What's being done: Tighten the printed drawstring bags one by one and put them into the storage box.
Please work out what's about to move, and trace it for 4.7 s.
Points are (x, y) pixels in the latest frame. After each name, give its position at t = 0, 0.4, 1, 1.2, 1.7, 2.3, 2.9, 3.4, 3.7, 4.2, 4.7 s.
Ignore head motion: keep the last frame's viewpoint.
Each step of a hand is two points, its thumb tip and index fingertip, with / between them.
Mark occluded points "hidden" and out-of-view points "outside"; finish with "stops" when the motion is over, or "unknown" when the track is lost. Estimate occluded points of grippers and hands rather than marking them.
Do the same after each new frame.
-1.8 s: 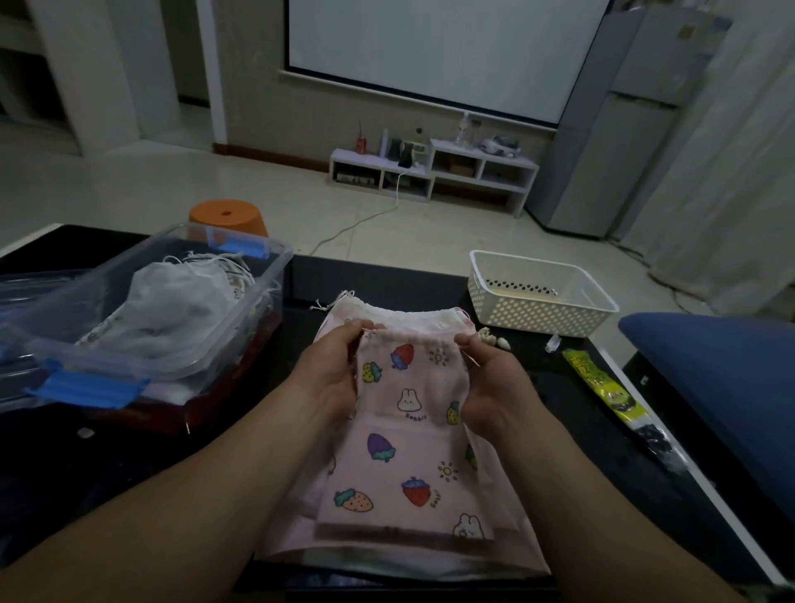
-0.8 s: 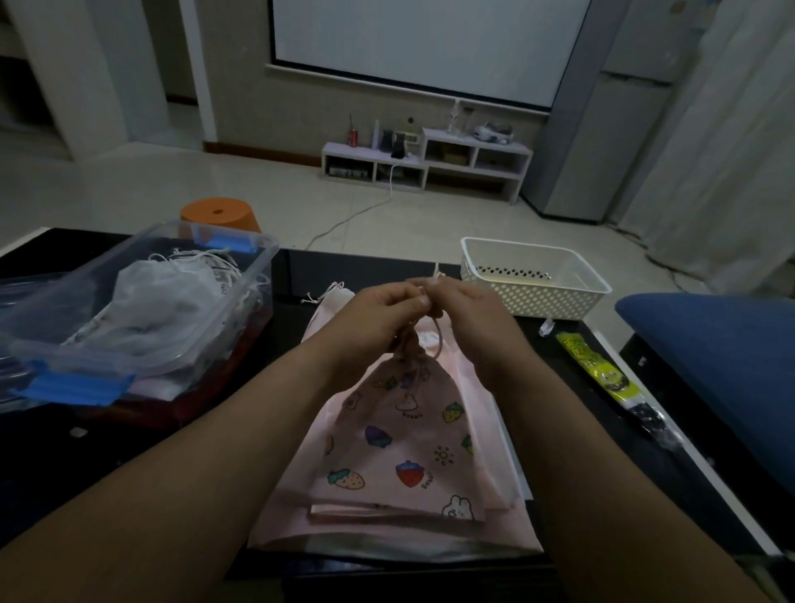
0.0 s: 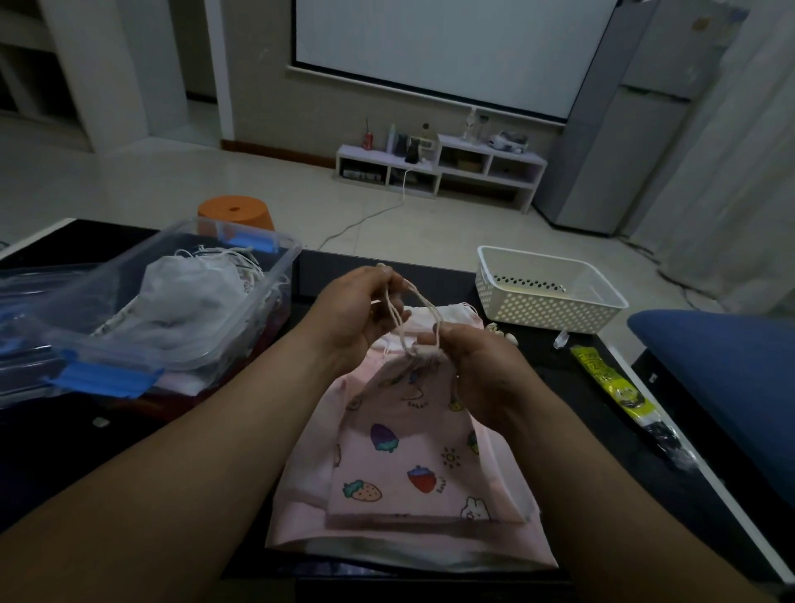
pink fruit-print drawstring bag: (409, 445) (406, 451) (408, 454) (408, 449) (419, 449) (422, 454) (426, 458) (424, 459) (421, 460) (413, 455) (415, 454)
left hand: (388, 274)/(405, 285) (407, 275)/(420, 292) (421, 293)/(435, 306) (420, 303)/(427, 340) (415, 337)/(381, 368) (427, 341)/(413, 359) (430, 355)/(425, 353) (423, 359)/(409, 370) (415, 359)/(422, 371) (420, 339)/(406, 356) (401, 345)/(394, 351)
right hand: (431, 335)/(413, 335) (422, 342)/(400, 349) (403, 345)/(387, 365) (426, 339)/(414, 361) (436, 346)/(426, 352) (432, 339)/(424, 341) (435, 343)/(427, 341) (430, 348)/(424, 346) (424, 348)/(418, 349) (434, 340)/(430, 342) (434, 342)/(434, 350)

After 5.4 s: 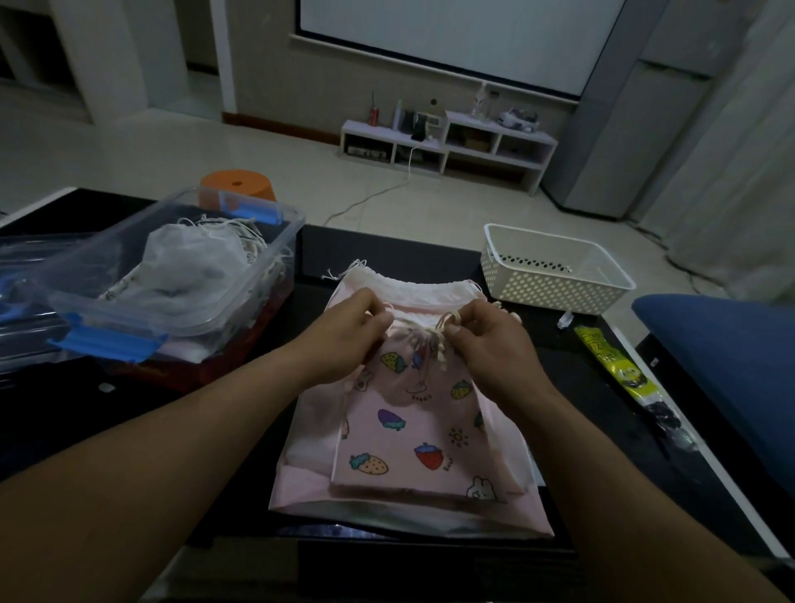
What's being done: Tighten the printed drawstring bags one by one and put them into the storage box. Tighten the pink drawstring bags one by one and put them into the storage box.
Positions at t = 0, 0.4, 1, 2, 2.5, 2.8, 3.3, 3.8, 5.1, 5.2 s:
pink fruit-print drawstring bag: (416, 420) (417, 396) (384, 312) (254, 252) (245, 268) (198, 263) stops
translucent white drawstring bag: hidden hidden (427, 404) (427, 404) (427, 404) (427, 404) (427, 404) (448, 385) (419, 412) (422, 408)
left hand: (393, 311)/(386, 325) (399, 299)/(418, 313) (312, 219)/(332, 232) (149, 269)/(168, 257) (162, 239)/(168, 224) (254, 247)/(251, 252) (391, 354)/(383, 339) (419, 325)/(422, 328) (345, 295)/(364, 299) (338, 291)/(359, 294)
right hand: (450, 320)/(446, 327) (439, 334)/(431, 348) (414, 262)/(400, 252) (189, 274)/(205, 251) (196, 215)/(212, 182) (346, 261)/(365, 244) (465, 356)/(469, 350) (459, 317)/(449, 328) (506, 317)/(492, 315) (510, 318)/(500, 318)

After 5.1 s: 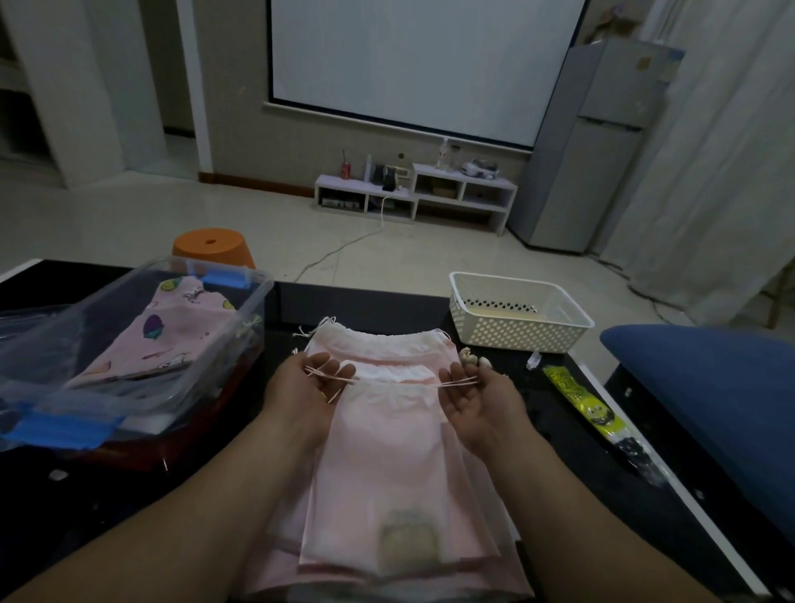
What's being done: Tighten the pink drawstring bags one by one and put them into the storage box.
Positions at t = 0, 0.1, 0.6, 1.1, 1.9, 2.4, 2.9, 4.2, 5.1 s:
translucent white drawstring bag: (388, 475) (389, 469) (384, 451) (387, 465) (383, 469) (380, 458) (341, 479) (366, 522) (372, 490)
left hand: (313, 355)/(331, 359) (306, 352)/(326, 354) (298, 367)/(307, 363) (342, 343)/(365, 354) (365, 294)/(384, 310) (324, 282)/(352, 297) (365, 269)/(393, 279) (391, 404)/(378, 425) (394, 397)/(379, 408)
right hand: (471, 366)/(457, 365) (475, 366)/(465, 367) (499, 365)/(480, 365) (515, 332)/(493, 353) (403, 384)/(388, 385) (404, 376)/(387, 379) (358, 398)/(341, 412) (393, 406)/(391, 421) (397, 385)/(386, 387)

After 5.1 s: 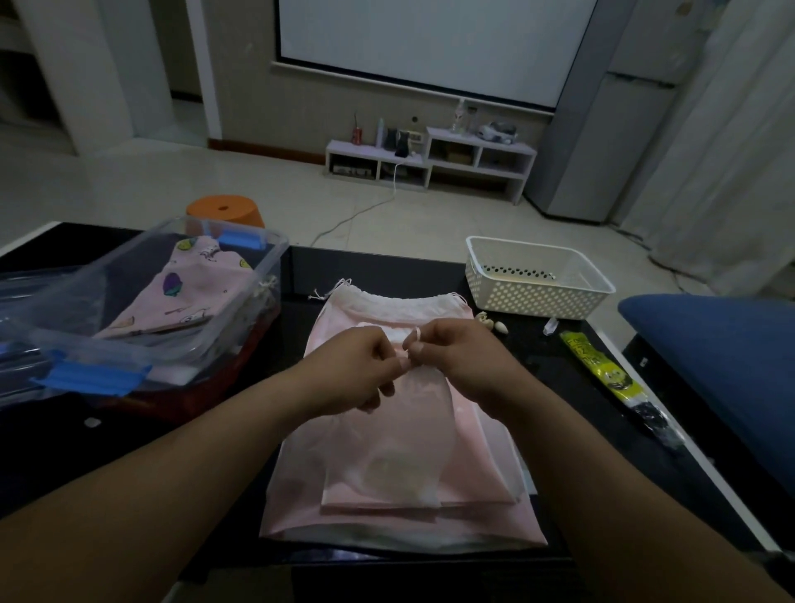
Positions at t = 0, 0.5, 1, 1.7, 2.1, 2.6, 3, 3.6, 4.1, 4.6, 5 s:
translucent white drawstring bag: (391, 441) (392, 437) (395, 436) (390, 441) (392, 439) (392, 442) (390, 440) (392, 439) (396, 437) (395, 440) (390, 423)
left hand: (412, 355)/(397, 366) (409, 353)/(407, 375) (418, 367)/(418, 359) (402, 359)/(403, 364) (407, 360)/(397, 368) (403, 365)/(383, 372) (403, 360)/(400, 373) (405, 352)/(396, 361) (396, 358)/(389, 367) (386, 350)/(387, 351) (370, 342)/(375, 350)
right hand: (415, 343)/(404, 345) (417, 349)/(412, 347) (417, 355)/(414, 354) (404, 353)/(400, 349) (411, 350)/(410, 350) (408, 357)/(406, 359) (405, 354)/(403, 354) (411, 349)/(414, 352) (419, 343)/(421, 350) (409, 334)/(407, 343) (430, 329)/(430, 340)

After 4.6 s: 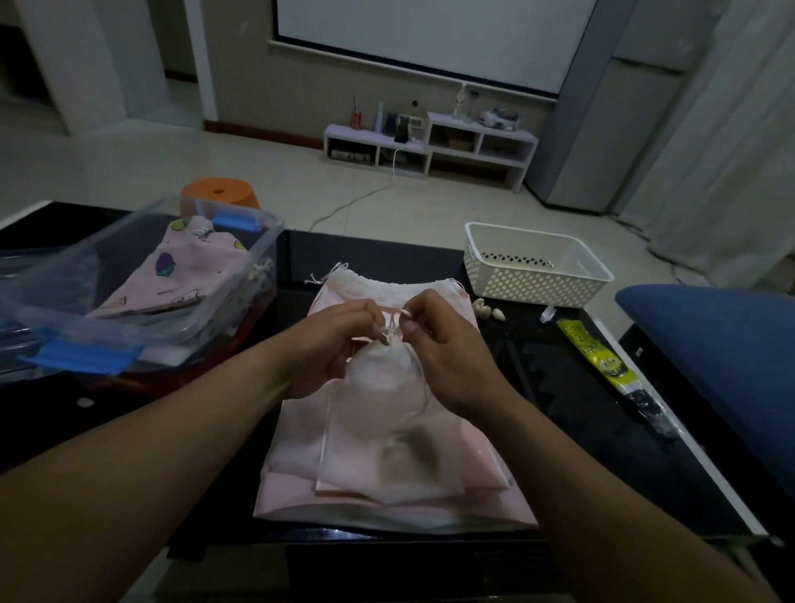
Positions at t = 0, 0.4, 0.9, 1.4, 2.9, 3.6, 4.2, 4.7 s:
translucent white drawstring bag: (390, 423) (385, 406) (384, 394) (386, 403) (394, 419) (374, 453) stops
left hand: (382, 334)/(383, 334) (366, 325)/(371, 333) (402, 330)/(392, 349) (373, 335)/(370, 311) (312, 281)/(322, 311) (412, 268)/(427, 299) (389, 338)/(377, 357) (397, 335)/(390, 345)
right hand: (406, 317)/(403, 326) (427, 313)/(427, 323) (433, 310)/(433, 318) (419, 328)/(418, 347) (440, 318)/(422, 326) (386, 337)/(365, 353) (410, 354)/(406, 361) (407, 347)/(403, 347)

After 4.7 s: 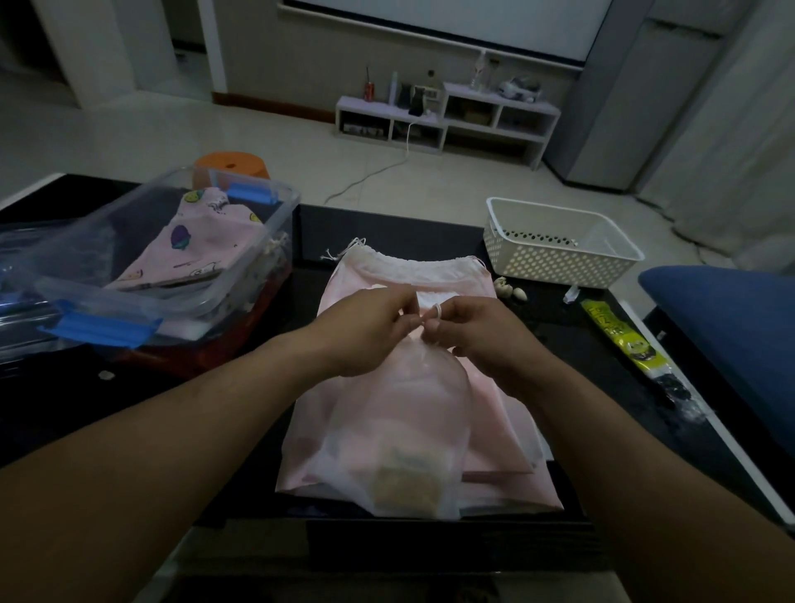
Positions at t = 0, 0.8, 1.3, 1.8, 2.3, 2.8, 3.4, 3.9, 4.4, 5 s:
translucent white drawstring bag: (400, 433) (400, 439) (408, 440) (444, 439) (438, 415) (428, 398) (342, 273) (200, 230) (179, 207) (168, 243)
left hand: (419, 313)/(411, 323) (425, 337)/(417, 338) (423, 333)/(410, 347) (424, 332)/(423, 341) (405, 320)/(400, 332) (410, 312)/(422, 331) (282, 236)/(291, 243) (161, 227)/(162, 206) (177, 248)/(180, 250) (348, 277)/(330, 299)
right hand: (428, 325)/(425, 325) (431, 330)/(429, 326) (426, 323)/(421, 320) (428, 318)/(424, 319) (447, 305)/(442, 313) (442, 291)/(440, 301) (366, 254)/(356, 257) (194, 226)/(217, 212) (203, 238)/(224, 214) (436, 266)/(437, 299)

